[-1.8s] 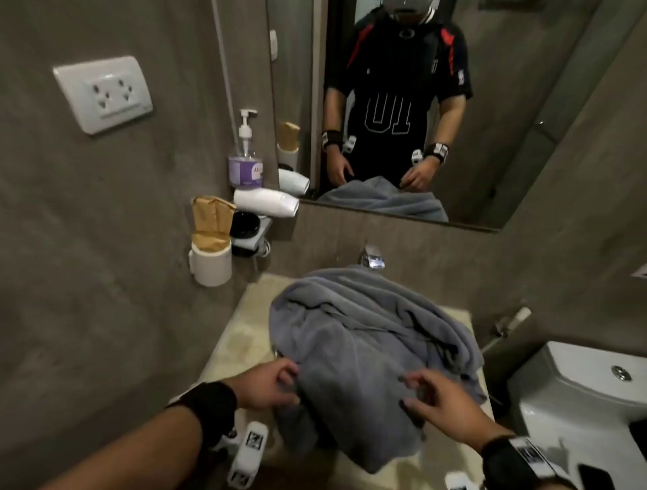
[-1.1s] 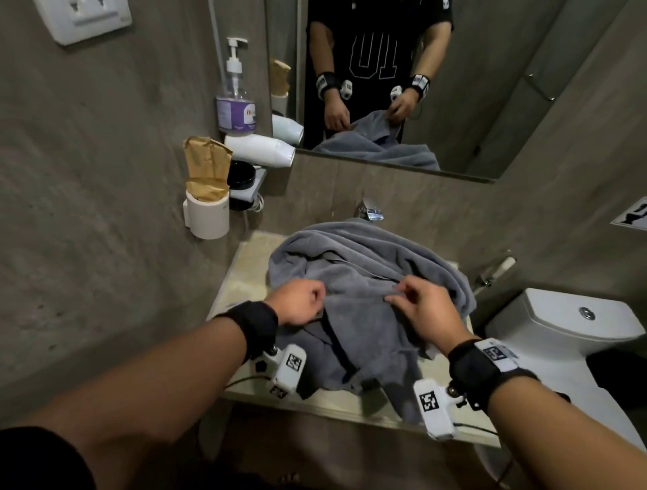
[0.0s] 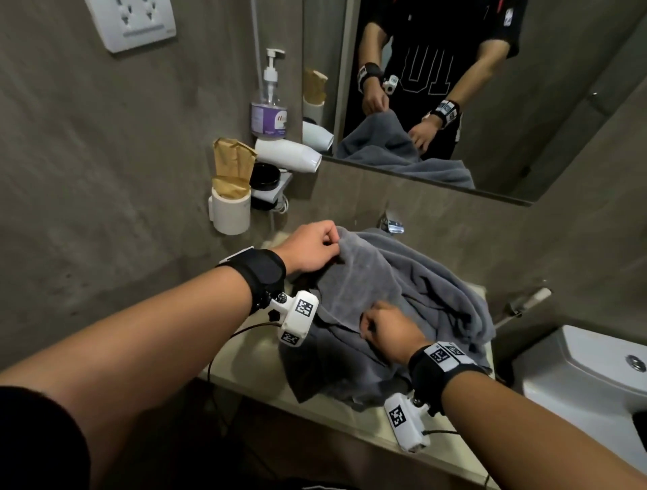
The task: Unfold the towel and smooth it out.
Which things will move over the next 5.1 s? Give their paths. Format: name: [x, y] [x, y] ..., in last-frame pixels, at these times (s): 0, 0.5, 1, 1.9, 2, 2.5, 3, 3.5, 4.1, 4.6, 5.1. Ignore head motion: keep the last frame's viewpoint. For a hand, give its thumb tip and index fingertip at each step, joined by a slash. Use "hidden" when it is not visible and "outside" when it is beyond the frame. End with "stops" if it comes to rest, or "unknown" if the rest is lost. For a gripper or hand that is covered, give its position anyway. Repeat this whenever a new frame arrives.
gray bath towel: [379, 313] [377, 308] [382, 304] [372, 321] [370, 317] [377, 304] [379, 302] [366, 308] [385, 293] [382, 304] [418, 62]
left hand: [338, 248]/[336, 248] [354, 281]/[350, 269] [351, 243]/[347, 243] [377, 238]/[362, 237] [364, 222]/[361, 229] [366, 209]/[368, 191] [309, 244]/[303, 239] [377, 172]/[382, 159] [317, 285]/[315, 281] [309, 174]/[316, 165] outside
right hand: [364, 329]/[364, 333] [408, 203]/[415, 210] [457, 202]/[466, 210] [387, 225]/[377, 202] [387, 228]/[386, 208] [421, 153]/[409, 161] [497, 150]/[484, 164] [368, 208]/[373, 181] [462, 149]/[465, 166] [492, 162]/[483, 168] outside

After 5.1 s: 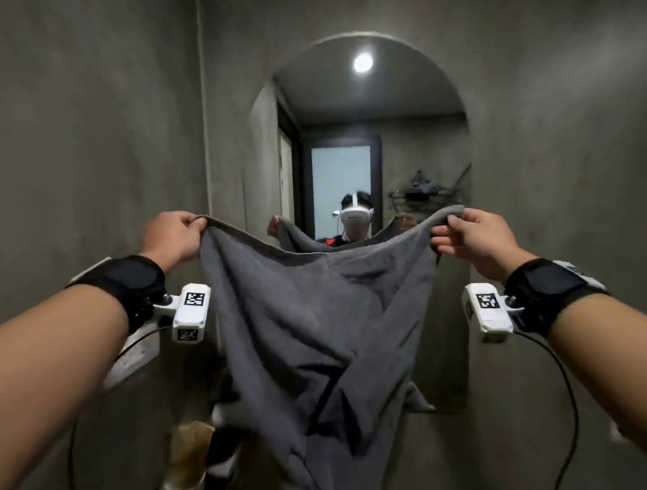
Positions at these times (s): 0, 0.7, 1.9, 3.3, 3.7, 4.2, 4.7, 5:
gray bath towel: [323, 349] [357, 193] [358, 167] outside outside outside outside outside
left hand: [205, 224]/[206, 232] [157, 35]/outside [198, 38]/[168, 3] [336, 401]/[330, 386] [350, 411]/[350, 379] [352, 419]/[345, 354] [348, 464]/[339, 453] [326, 423]/[324, 419]
right hand: [446, 223]/[436, 226] [539, 52]/[524, 52] outside [370, 414]/[359, 423] [359, 414]/[363, 412] [356, 424]/[357, 416] [353, 413]/[361, 411] [349, 396]/[357, 394]

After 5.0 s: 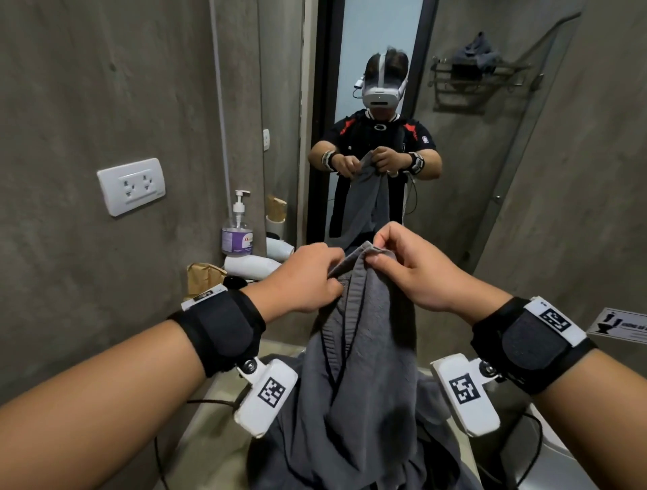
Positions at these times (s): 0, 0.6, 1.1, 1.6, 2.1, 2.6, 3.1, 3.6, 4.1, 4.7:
gray bath towel: [362, 384] [353, 370] [367, 366] [376, 370] [374, 355] [382, 367] [364, 297] [368, 279] outside outside
left hand: [337, 280]/[336, 275] [314, 267]/[319, 262] [342, 337]/[343, 334] [360, 337]/[351, 338] [290, 248]/[293, 243] [316, 348]/[311, 319] [267, 176]/[271, 163] [272, 151]/[261, 169] outside outside
right hand: [368, 257]/[376, 256] [376, 229]/[386, 227] [399, 196]/[408, 197] [416, 207]/[425, 208] [461, 224]/[455, 228] [450, 210]/[456, 218] [498, 197]/[486, 205] [500, 161]/[506, 179] outside unknown

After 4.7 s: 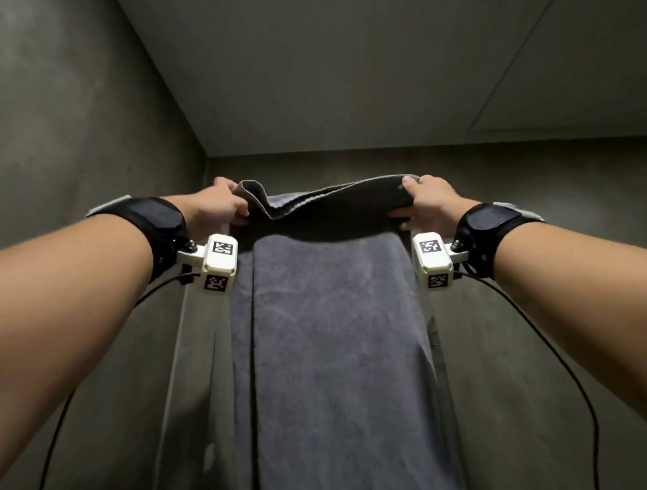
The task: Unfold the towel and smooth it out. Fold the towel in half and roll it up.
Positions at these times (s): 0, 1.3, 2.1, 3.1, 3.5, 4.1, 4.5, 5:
gray bath towel: [334, 338] outside outside outside outside outside outside outside
left hand: [244, 211]/[241, 192] outside outside outside outside outside outside outside
right hand: [403, 180]/[399, 189] [427, 484]/outside outside outside outside outside outside outside

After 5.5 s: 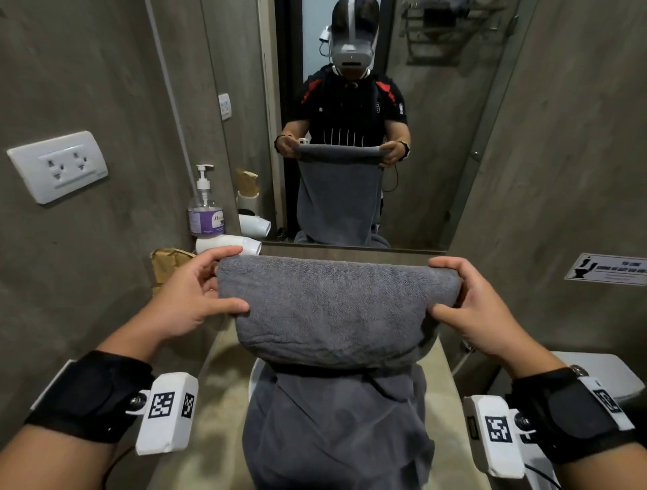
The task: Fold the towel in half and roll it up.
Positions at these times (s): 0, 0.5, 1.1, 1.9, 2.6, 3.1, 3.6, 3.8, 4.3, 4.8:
gray bath towel: [339, 362] [338, 361] [341, 347] [338, 357] [341, 346] [340, 356] [342, 352] [344, 349] [342, 348] [341, 355]
left hand: [243, 305]/[242, 253] [233, 285]/[242, 267] [226, 240]/[236, 217] [235, 295]/[243, 264] [227, 240]/[242, 222] [243, 314]/[247, 247] [236, 273]/[238, 255] [237, 264]/[242, 249] [235, 252]/[241, 236] [250, 308]/[237, 243]
right hand: [426, 309]/[427, 266] [443, 285]/[429, 283] [455, 260]/[444, 253] [431, 289]/[424, 272] [460, 256]/[445, 248] [434, 309]/[431, 257] [455, 284]/[439, 268] [459, 274]/[454, 253] [433, 310]/[445, 256] [445, 303]/[437, 260]

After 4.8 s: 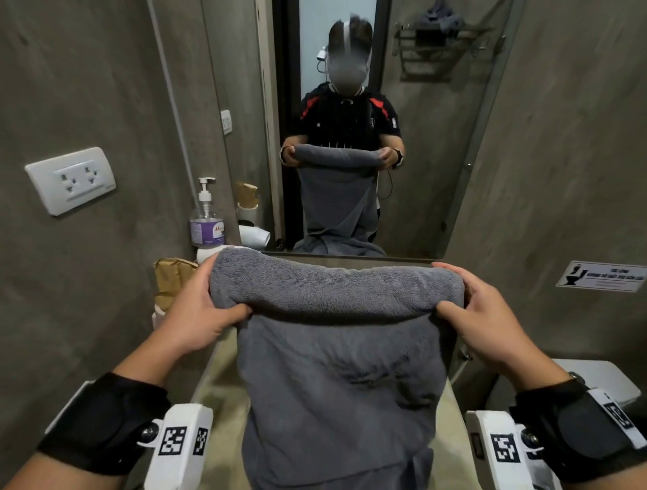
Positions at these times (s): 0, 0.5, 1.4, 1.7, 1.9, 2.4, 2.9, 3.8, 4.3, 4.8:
gray bath towel: [339, 359] [339, 358] [347, 363] [344, 355] [347, 349] [351, 336] [349, 330] [351, 328] [357, 293] [363, 295]
left hand: [251, 314]/[239, 252] [244, 290]/[240, 256] [256, 335]/[256, 266] [258, 315]/[252, 256] [254, 295]/[249, 252] [248, 262]/[244, 232] [233, 231]/[242, 227] [252, 278]/[238, 244] [234, 187]/[239, 200] [223, 173]/[232, 193]
right hand: [437, 307]/[429, 266] [447, 292]/[439, 280] [436, 330]/[442, 269] [442, 322]/[439, 265] [446, 303]/[436, 266] [454, 272]/[450, 263] [440, 276]/[462, 228] [460, 280]/[457, 274] [492, 210]/[503, 182] [452, 275]/[465, 201]

